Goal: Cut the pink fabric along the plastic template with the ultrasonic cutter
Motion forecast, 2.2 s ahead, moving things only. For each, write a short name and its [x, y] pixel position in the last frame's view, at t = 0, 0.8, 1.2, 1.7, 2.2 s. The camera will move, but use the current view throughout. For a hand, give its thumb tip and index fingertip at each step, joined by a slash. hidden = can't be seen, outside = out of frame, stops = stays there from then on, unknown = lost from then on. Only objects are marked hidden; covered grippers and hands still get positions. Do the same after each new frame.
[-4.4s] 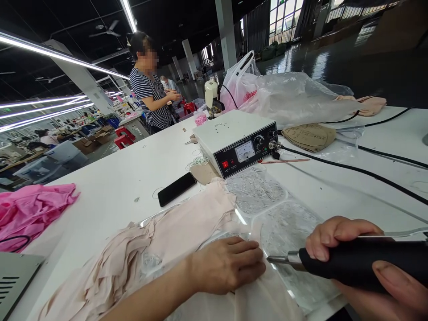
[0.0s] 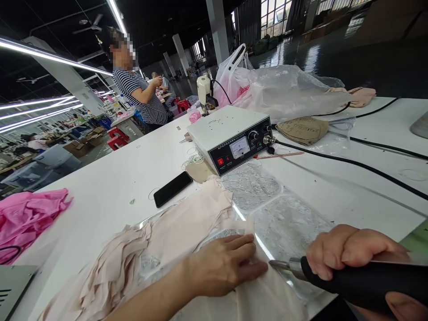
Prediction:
black handheld ultrasonic cutter: [358, 279] [358, 263] [358, 264] [352, 263] hidden
left hand: [252, 269]/[264, 267] [253, 266]/[262, 258] [252, 268]/[260, 260] [254, 272]/[261, 262] [255, 274]/[262, 264]
right hand: [382, 285]/[345, 268] [374, 263]/[341, 245] [374, 265]/[340, 244] [379, 285]/[347, 242] unknown

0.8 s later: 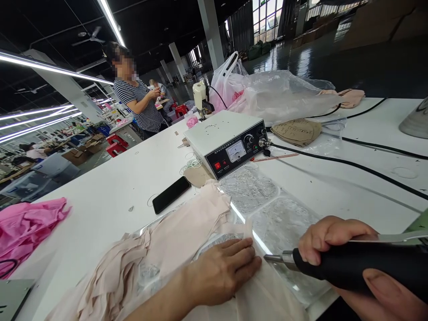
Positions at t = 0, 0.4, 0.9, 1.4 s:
right hand: [366, 263]/[335, 246] [366, 265]/[334, 245] [372, 285]/[342, 242] unknown

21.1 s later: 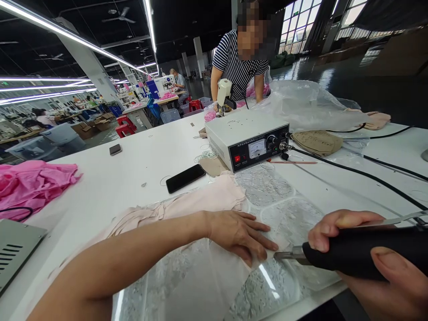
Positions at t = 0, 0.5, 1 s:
sheer pale pink fabric piece: [217, 275] [216, 277] [211, 284]

